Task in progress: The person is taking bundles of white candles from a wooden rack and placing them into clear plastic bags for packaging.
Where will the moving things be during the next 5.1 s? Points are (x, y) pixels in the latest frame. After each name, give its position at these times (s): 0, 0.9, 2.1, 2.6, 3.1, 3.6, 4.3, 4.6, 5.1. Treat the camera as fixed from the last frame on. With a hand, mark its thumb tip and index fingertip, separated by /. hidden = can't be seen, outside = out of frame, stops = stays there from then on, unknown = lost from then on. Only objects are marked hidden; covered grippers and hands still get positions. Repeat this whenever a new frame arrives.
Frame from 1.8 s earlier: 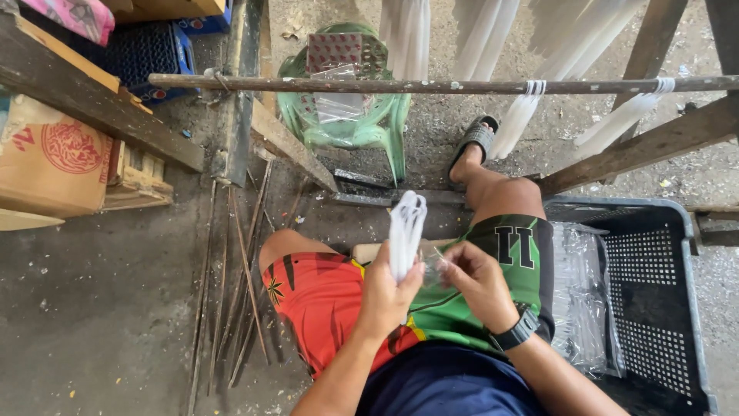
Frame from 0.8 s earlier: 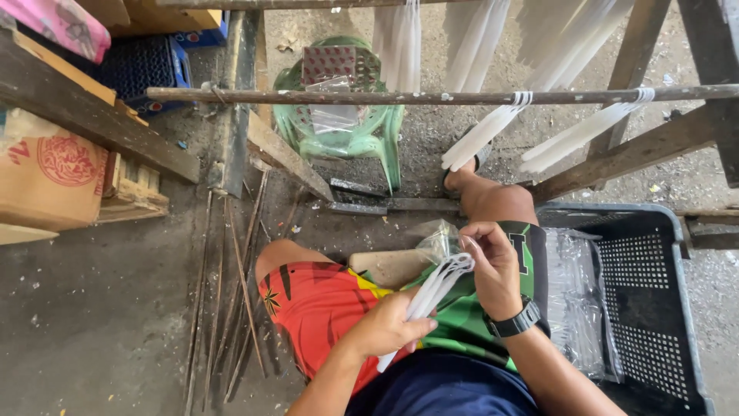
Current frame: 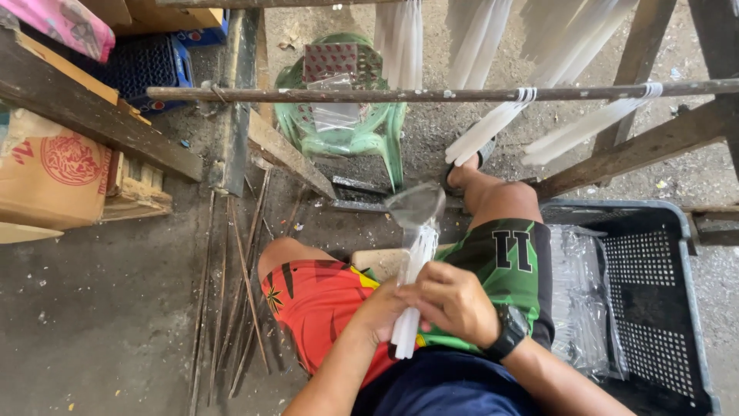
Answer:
bundle of white candles: (411, 295) (407, 248) (647, 296) (588, 347) (550, 363) (538, 359) (539, 349) hidden hidden
clear plastic bag: (417, 214) (411, 237) (623, 296) (579, 350) (548, 363) (538, 359) (539, 349) hidden hidden
left hand: (432, 297)/(434, 288) (421, 272)/(394, 233) (536, 330)/(532, 294) (539, 315)/(533, 292) (536, 301)/(530, 283) (523, 291)/(515, 275) (529, 274)/(525, 276) (543, 276)/(542, 273) (469, 171)/(458, 154)
right hand: (410, 293)/(403, 289) (413, 259)/(402, 257) (646, 294)/(645, 283) (591, 342)/(590, 343) (556, 357)/(550, 368) (516, 349)/(517, 358) (523, 350)/(537, 355) (531, 331)/(531, 342) (592, 257)/(601, 241)

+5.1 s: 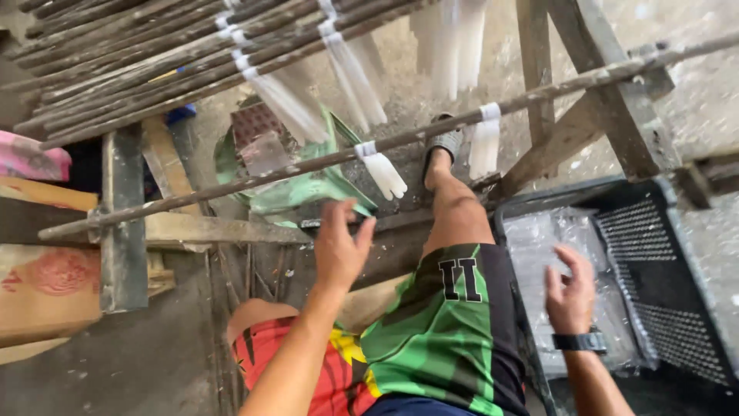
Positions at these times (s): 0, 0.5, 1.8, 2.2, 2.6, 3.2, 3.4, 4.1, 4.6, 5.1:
bundle of white candles: (382, 172) (377, 214) (170, 249) (161, 244) (146, 254) (146, 242) (131, 230) (128, 240) (144, 271) (99, 263)
long wooden rod: (387, 143) (371, 137) (314, 107) (305, 100) (301, 92) (289, 104) (281, 110) (279, 124) (282, 131) (276, 132)
left hand: (377, 221)/(361, 207) (377, 204)/(376, 198) (139, 269)/(158, 234) (127, 275)/(149, 234) (93, 296)/(130, 240) (113, 274)/(136, 237) (73, 253)/(98, 223) (40, 257)/(85, 239) (66, 266)/(102, 256) (20, 264)/(60, 238)
right hand: (551, 269)/(557, 249) (367, 170)/(358, 138) (367, 129)/(379, 110) (368, 131)/(384, 108) (374, 128)/(390, 106) (384, 131)/(396, 109) (384, 139)/(394, 113) (384, 140)/(391, 118) (384, 142)/(388, 122) (379, 145)/(388, 121)

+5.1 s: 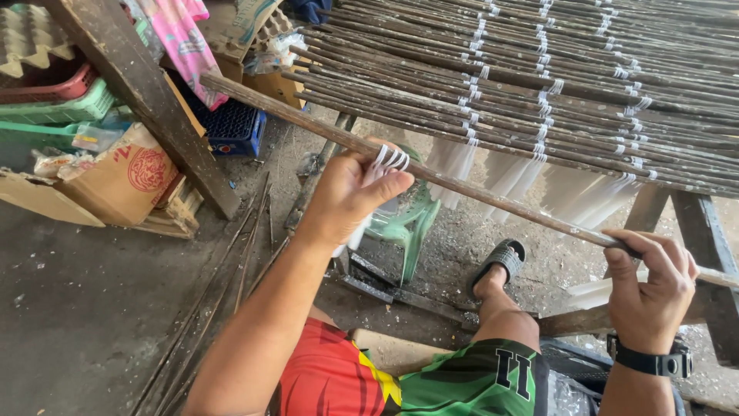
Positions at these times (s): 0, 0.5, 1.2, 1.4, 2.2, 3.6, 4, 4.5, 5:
bundle of white candles: (367, 202) (333, 192) (153, 179) (232, 293) (374, 295) (358, 279) (408, 310) (441, 335) (408, 321)
clear plastic bag: hidden hidden hidden hidden hidden (407, 247) (422, 352) (447, 376) (443, 347)
long wooden rod: (466, 188) (464, 187) (470, 192) (477, 211) (465, 222) stops
left hand: (406, 180)/(401, 177) (337, 139)/(341, 137) (59, 93)/(95, 93) (197, 230)/(213, 249) (374, 268)/(375, 264) (375, 271)/(372, 286) (423, 336)/(417, 332) (448, 357)/(437, 351) (421, 340)/(413, 336)
right hand: (606, 246)/(611, 234) (609, 247)/(614, 234) (607, 249)/(613, 239) (569, 246)/(573, 238) (379, 351)/(379, 340) (420, 249)/(412, 257) (432, 348)/(427, 353) (456, 377)/(455, 359) (483, 360)/(475, 357)

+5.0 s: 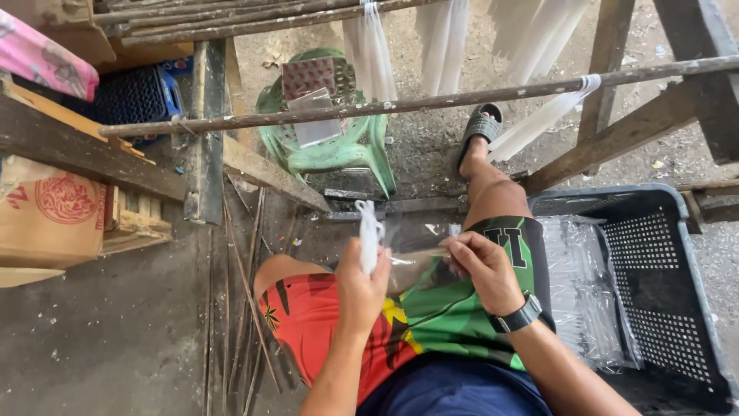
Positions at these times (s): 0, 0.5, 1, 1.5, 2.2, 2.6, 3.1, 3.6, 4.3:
bundle of white candles: (368, 238) (413, 247) (385, 268) (411, 298) (408, 289) (420, 295) (407, 287) (410, 282) (412, 259)
clear plastic bag: (413, 248) (434, 255) (436, 217) (423, 196) (419, 204) (415, 215) (404, 212) (407, 239) (409, 252)
left hand: (388, 251)/(379, 251) (433, 276)/(421, 272) (413, 274)/(408, 282) (431, 298)/(425, 305) (429, 281)/(425, 278) (442, 290)/(437, 289) (422, 276)/(428, 274) (417, 252)/(425, 253) (429, 282)/(398, 232)
right hand: (457, 244)/(449, 244) (436, 259)/(443, 268) (451, 242)/(453, 245) (436, 224)/(430, 210) (425, 233)/(414, 223) (417, 237)/(405, 229) (426, 234)/(417, 222) (418, 241)/(409, 239) (418, 236)/(407, 236)

